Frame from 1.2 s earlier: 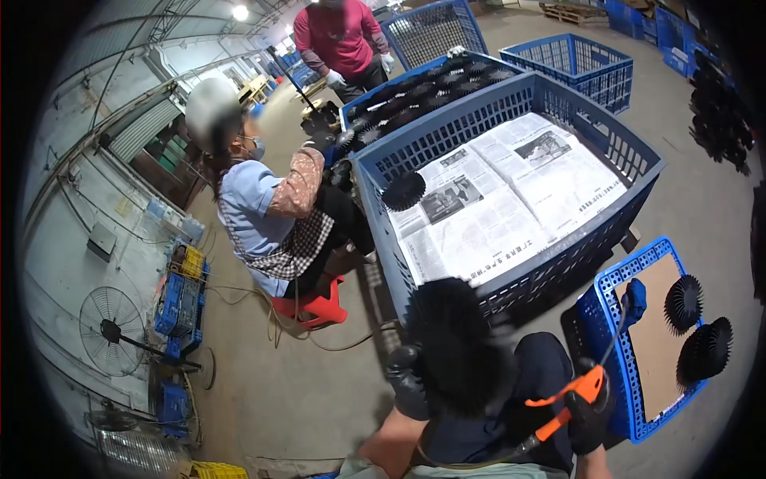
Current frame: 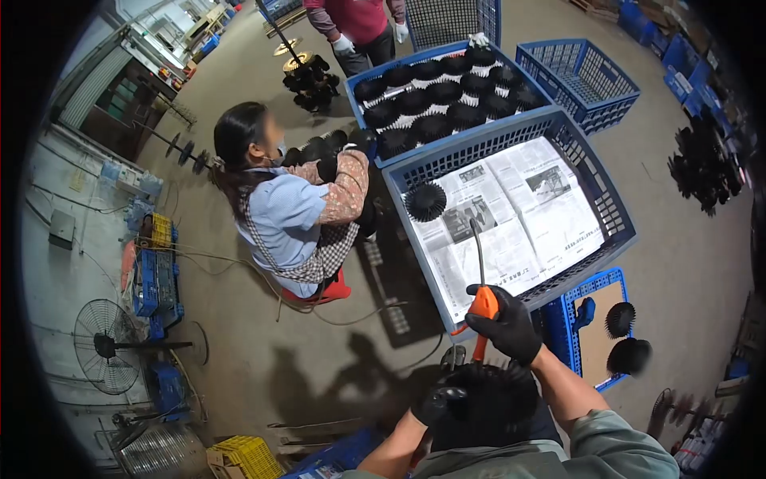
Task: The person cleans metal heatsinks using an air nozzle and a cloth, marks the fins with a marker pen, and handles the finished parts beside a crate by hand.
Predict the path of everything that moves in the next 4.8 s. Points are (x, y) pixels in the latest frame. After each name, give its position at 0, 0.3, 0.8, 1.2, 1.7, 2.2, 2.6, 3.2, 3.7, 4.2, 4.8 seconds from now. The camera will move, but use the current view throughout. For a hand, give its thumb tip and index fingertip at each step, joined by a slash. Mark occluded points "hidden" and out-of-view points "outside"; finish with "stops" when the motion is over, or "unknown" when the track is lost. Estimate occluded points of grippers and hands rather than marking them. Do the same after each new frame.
large black finned heatsink: (481, 401) (471, 363) (534, 332) (580, 158) (567, 154) (605, 218) (640, 171) (586, 262) stops
orange air nozzle gun: (483, 307) (436, 291) (491, 272) (463, 311) (427, 327) (429, 328) (437, 330) (435, 328) stops
left hand: (462, 392)/(478, 369) (436, 366)/(461, 350) (501, 354)/(504, 343) (493, 372)/(493, 363) (453, 381)/(457, 372) (451, 380)/(455, 387) (453, 377)/(457, 379) (467, 384)/(471, 376) (440, 376)/(448, 369) stops
right hand: (471, 320)/(474, 294) (502, 321)/(493, 300) (555, 323)/(545, 319) (610, 177)/(608, 158) (604, 182)/(601, 154) (632, 234)/(631, 210) (665, 203)/(676, 180) (611, 249)/(603, 249) unknown

